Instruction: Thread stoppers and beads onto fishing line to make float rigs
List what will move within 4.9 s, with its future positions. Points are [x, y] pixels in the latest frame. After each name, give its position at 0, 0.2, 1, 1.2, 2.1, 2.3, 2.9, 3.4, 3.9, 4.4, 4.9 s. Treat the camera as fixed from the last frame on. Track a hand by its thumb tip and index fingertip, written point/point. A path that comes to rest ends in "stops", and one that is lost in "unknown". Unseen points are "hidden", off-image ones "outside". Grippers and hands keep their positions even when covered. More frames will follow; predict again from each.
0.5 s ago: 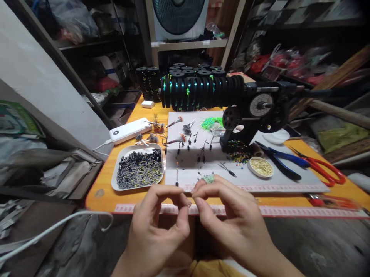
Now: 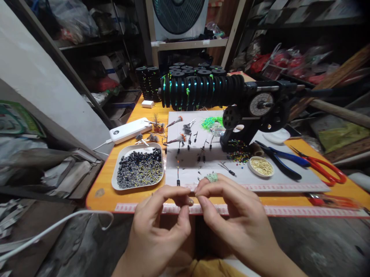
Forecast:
small brass swivel: [191, 202] [191, 201] [190, 204] [192, 203] [198, 203] [201, 205] [199, 206] [199, 203] [206, 205] [202, 203] [201, 203]
fishing line with beads and black float holder: [178, 177] [178, 176] [175, 177] [175, 178] [180, 178] [188, 177] [188, 179] [184, 178] [189, 178] stops
left hand: [182, 208]/[189, 195] [183, 208]/[189, 196] [179, 202]/[182, 201] [181, 203]/[180, 202] [190, 211]/[190, 199] [197, 210]/[203, 201] [193, 205]/[196, 211] [192, 207]/[198, 210] [198, 206]/[203, 211] [197, 205]/[201, 209] [195, 201]/[198, 208]
right hand: [202, 201]/[202, 207] [202, 199]/[202, 205] [206, 207]/[198, 209] [208, 209]/[199, 212] [206, 207]/[202, 210] [209, 208]/[205, 212] [214, 210]/[210, 205] [205, 207]/[202, 212] [212, 203]/[212, 212] [211, 203]/[207, 206] [216, 206]/[210, 210]

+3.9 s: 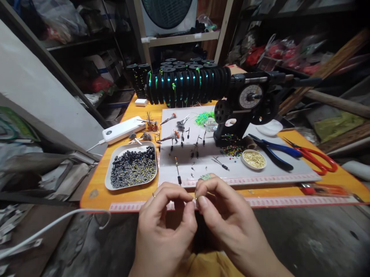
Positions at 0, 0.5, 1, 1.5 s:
right hand: [200, 198]/[201, 206] [200, 198]/[195, 201] [204, 201]/[197, 205] [200, 201]/[193, 206]

